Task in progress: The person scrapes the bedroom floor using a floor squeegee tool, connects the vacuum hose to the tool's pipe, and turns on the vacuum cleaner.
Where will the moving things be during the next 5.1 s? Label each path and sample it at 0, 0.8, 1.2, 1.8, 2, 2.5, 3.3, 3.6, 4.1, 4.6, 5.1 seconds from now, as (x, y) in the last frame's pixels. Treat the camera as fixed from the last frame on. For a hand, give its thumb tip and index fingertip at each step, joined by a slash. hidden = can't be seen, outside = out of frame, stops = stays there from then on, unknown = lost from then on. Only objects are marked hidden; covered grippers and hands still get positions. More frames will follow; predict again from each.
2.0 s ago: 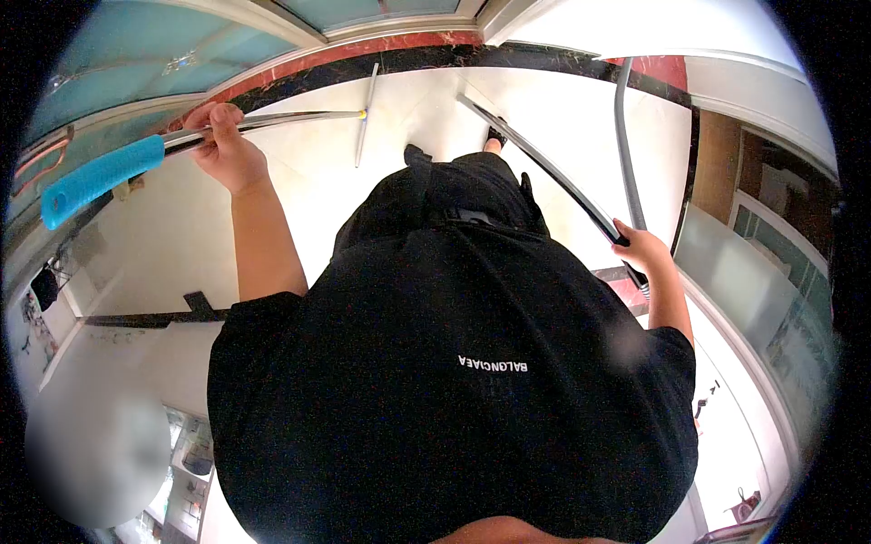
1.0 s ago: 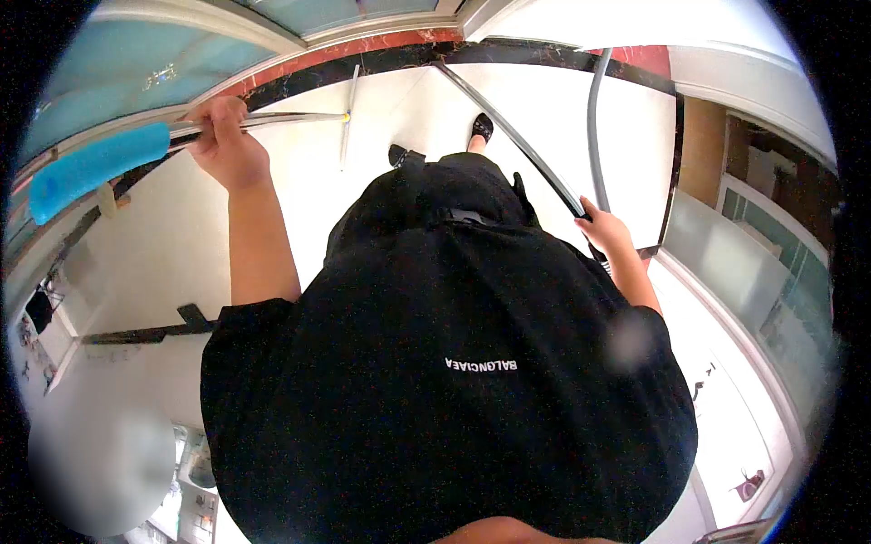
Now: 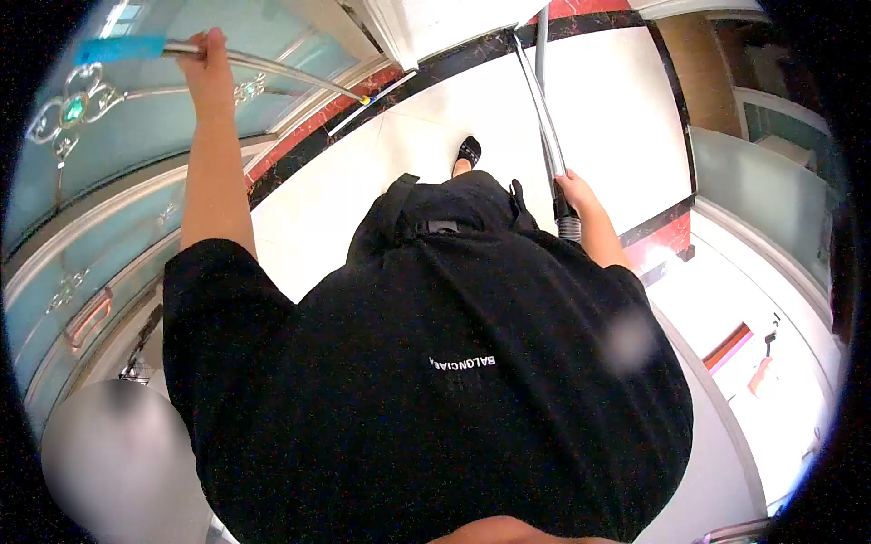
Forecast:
floor squeegee with blue grip: (252, 61) outside outside outside outside outside outside outside hidden hidden hidden
metal vacuum wand with grey hose: (543, 116) (558, 118) (565, 116) (567, 95) (580, 88) (627, 82) (673, 49) (680, 35) (671, 11) outside outside
left hand: (218, 32)/(208, 39) outside (313, 33)/(281, 24) (379, 112)/(375, 112) (380, 82)/(380, 83) (529, 72)/(519, 70) (535, 28)/(522, 31) (588, 37)/(577, 39) (640, 49)/(628, 49) (613, 20)/(601, 22) (598, 7)/(587, 9)
right hand: (555, 177)/(561, 174) (598, 209)/(605, 189) (582, 203)/(591, 185) (580, 164)/(589, 157) (593, 155)/(596, 149) (659, 161)/(655, 146) (732, 116)/(722, 105) (730, 89)/(719, 77) (716, 46)/(704, 42) (700, 13)/(687, 9) outside

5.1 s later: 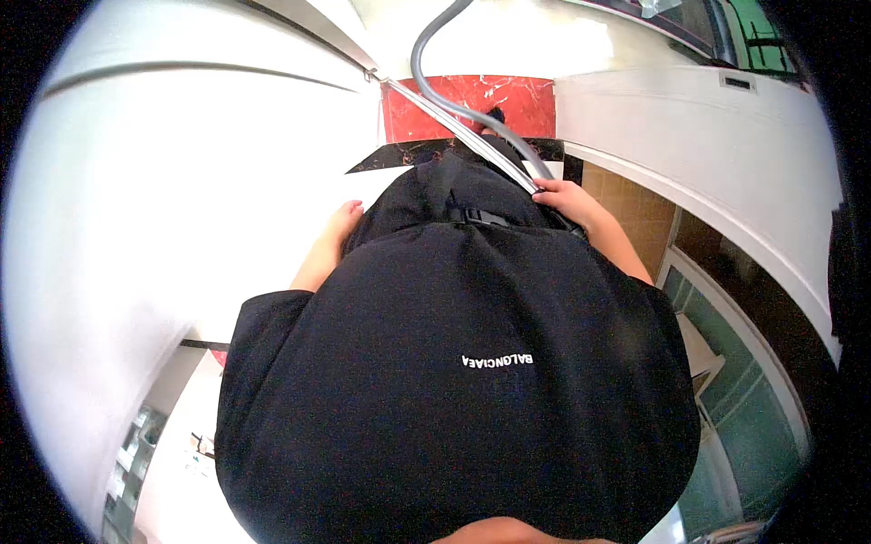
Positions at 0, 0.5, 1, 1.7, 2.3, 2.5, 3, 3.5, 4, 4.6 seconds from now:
metal vacuum wand with grey hose: (465, 133) (528, 70) (558, 9) outside outside outside outside outside outside outside
left hand: (363, 207)/(362, 201) (401, 162)/(396, 163) outside outside outside outside outside outside outside outside
right hand: (537, 198)/(535, 184) (614, 135)/(603, 124) (642, 87)/(629, 72) outside outside outside (638, 3)/(627, 3) outside outside outside

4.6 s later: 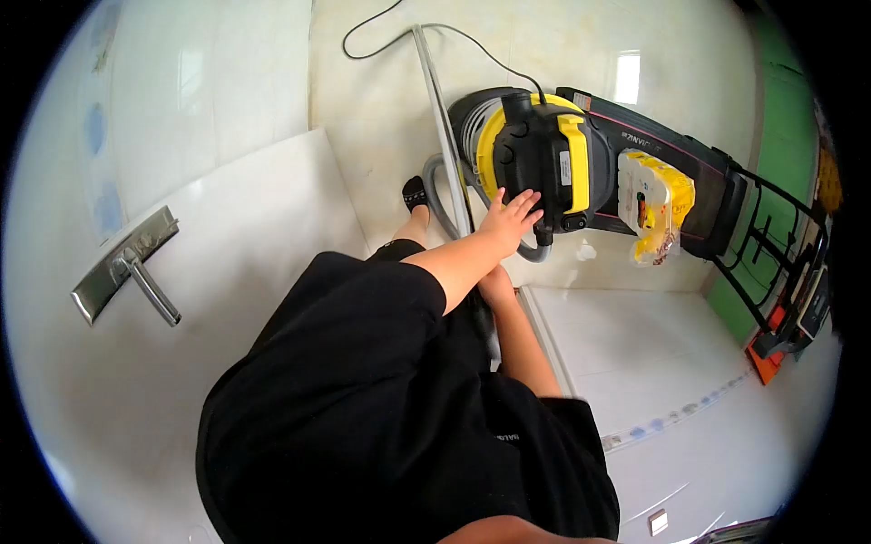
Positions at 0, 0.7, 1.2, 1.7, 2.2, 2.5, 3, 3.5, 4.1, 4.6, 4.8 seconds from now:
metal vacuum wand with grey hose: (446, 143) (471, 211) (432, 92) (421, 57) (382, 23) (379, 3) (335, 41) outside (281, 33) (262, 101) (286, 167)
yellow and black canister vacuum cleaner: (533, 159) (542, 74) outside outside outside outside outside outside hidden hidden hidden
white door with metal lever handle: (197, 299) (197, 299) (197, 299) (197, 299) (197, 299) (197, 299) (127, 381) (202, 352) (420, 414) (449, 392) (496, 398)
left hand: (517, 229)/(542, 210) (521, 134)/(545, 110) (529, 32)/outside (357, 213)/(339, 180) (305, 232)/(283, 225) (228, 332)/(220, 341) (164, 271)/(174, 287) (278, 280)/(272, 306) (524, 385)/(519, 384) (567, 415)/(555, 412) (604, 421)/(593, 415)
right hand: (467, 271)/(476, 248) (486, 314)/(498, 285) (448, 171)/(460, 150) (466, 139)/(472, 109) (471, 81)/(461, 64) (474, 33)/(461, 23) (460, 21)/(425, 0) outside outside (292, 12)/(273, 34) (309, 83)/(287, 102)

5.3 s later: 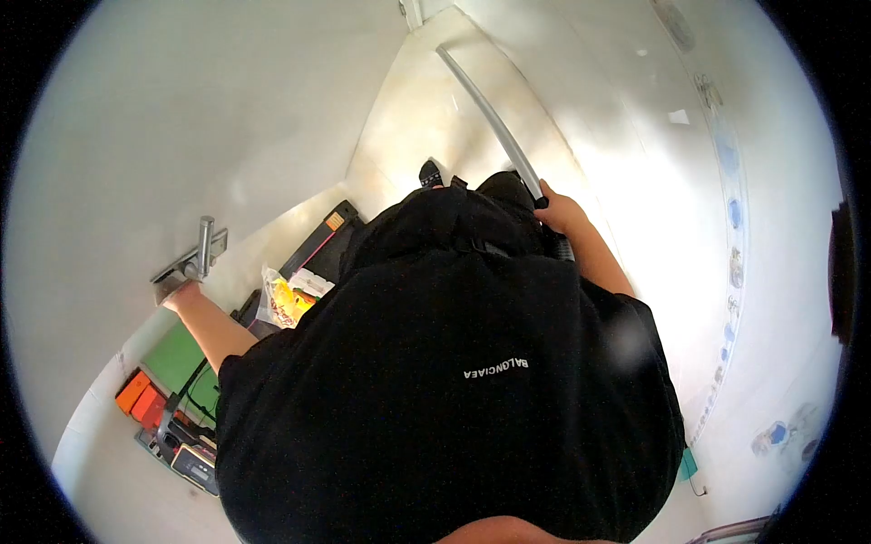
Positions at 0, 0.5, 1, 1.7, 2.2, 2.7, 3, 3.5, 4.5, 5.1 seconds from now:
metal vacuum wand with grey hose: (499, 128) (466, 101) (470, 87) (489, 74) (488, 59) (514, 64) (529, 76) (507, 63) (493, 68) (516, 86)
white door with metal lever handle: (191, 143) (194, 141) (192, 142) (197, 126) (190, 113) (182, 116) (178, 121) (170, 129) (183, 124) (191, 114)
left hand: (153, 281)/(156, 263) (148, 274)/(154, 258) (157, 275)/(160, 262) (156, 274)/(160, 262) (155, 278)/(160, 264) (159, 273)/(163, 260) (163, 267)/(166, 255) (162, 265)/(163, 250) (157, 275)/(160, 261) (351, 208)/(351, 204)
right hand: (536, 215)/(543, 177) (513, 177)/(517, 142) (511, 154)/(517, 132) (519, 138)/(530, 123) (504, 122)/(510, 119) (548, 155)/(552, 147) (567, 201)/(575, 175) (540, 153)/(542, 149) (523, 126)/(528, 112) (532, 155)/(541, 142)

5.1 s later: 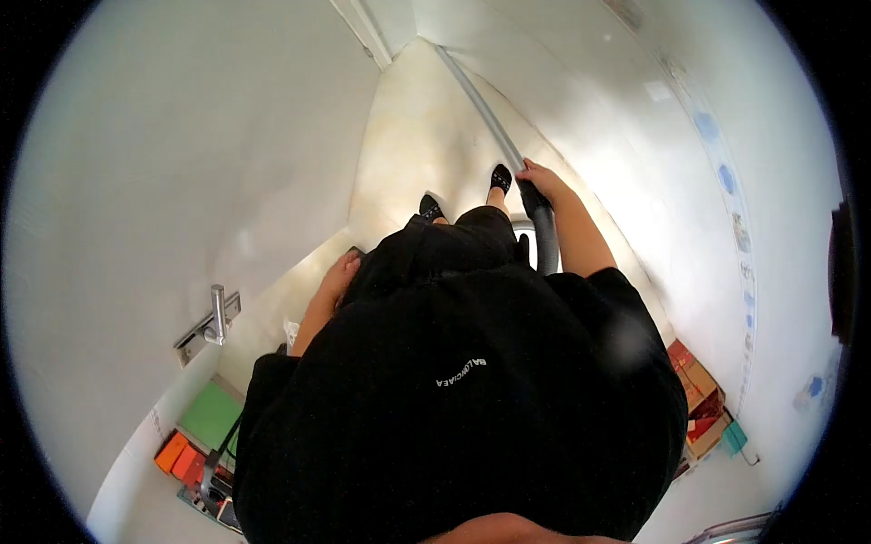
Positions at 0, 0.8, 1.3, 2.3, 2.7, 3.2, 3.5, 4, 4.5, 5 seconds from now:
metal vacuum wand with grey hose: (486, 112) (487, 106) (447, 124) (430, 167) (454, 172) (440, 212) (510, 205) (533, 237) (531, 249) (546, 248)
white door with metal lever handle: (197, 184) (197, 184) (197, 184) (197, 184) (197, 184) (195, 224) (209, 212) (204, 237) (255, 285) (152, 280)
left hand: (356, 260)/(356, 256) (353, 259)/(353, 257) (354, 280)/(353, 277) (343, 287)/(342, 285) (270, 305)/(276, 303) (205, 324)/(206, 310) (205, 325)/(207, 313) (217, 328)/(216, 314) (290, 323)/(291, 297) (383, 296)/(341, 273)
right hand: (516, 175)/(523, 160) (515, 167)/(525, 142) (483, 189)/(486, 155) (493, 231)/(488, 200) (516, 241)/(511, 211) (519, 261)/(508, 234) (553, 290)/(558, 266) (556, 321)/(563, 292) (553, 326)/(560, 297) (559, 328)/(560, 313)

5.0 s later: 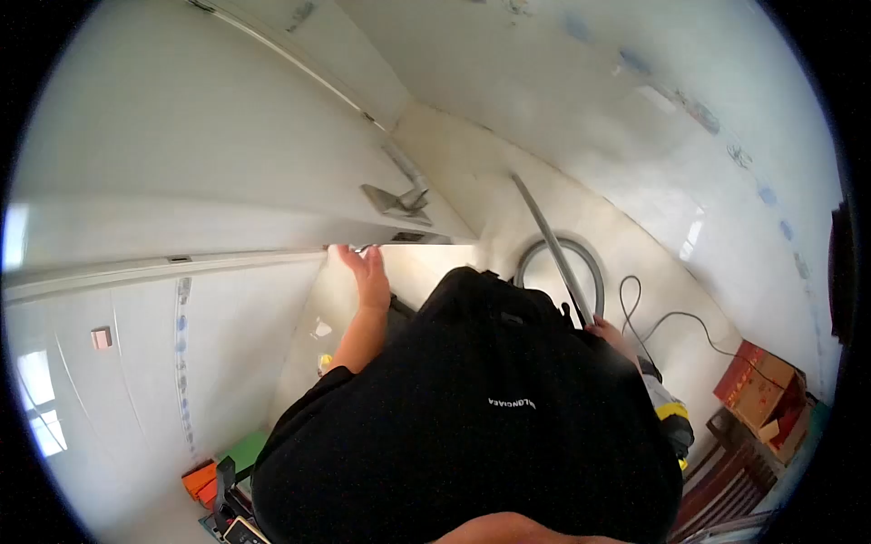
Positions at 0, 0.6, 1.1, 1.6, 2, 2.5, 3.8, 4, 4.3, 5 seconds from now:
metal vacuum wand with grey hose: (554, 248) (568, 262) (572, 242) (586, 255) (605, 274) (645, 293) (346, 274) (314, 277) (295, 273) (306, 239)
white door with metal lever handle: (225, 156) (358, 41) (385, 42) (379, 34) (400, 18) (403, 15) (419, 57) stops
left hand: (370, 245)/(342, 233) (483, 135)/(455, 117) (522, 66)/(491, 58) (533, 46)/(499, 42) (531, 39)/(495, 35) (527, 38)/(494, 37) (356, 348)/(359, 343) (323, 353)/(326, 349) (358, 397)/(364, 398) (315, 345)/(321, 345)
right hand: (586, 324)/(587, 314) (583, 339)/(587, 333) (579, 321)/(587, 309) (581, 332)/(585, 326) (594, 349)/(597, 344) (620, 342)/(618, 341) (397, 279)/(390, 262) (348, 274)/(346, 262) (324, 260)/(324, 254) (337, 225)/(343, 218)

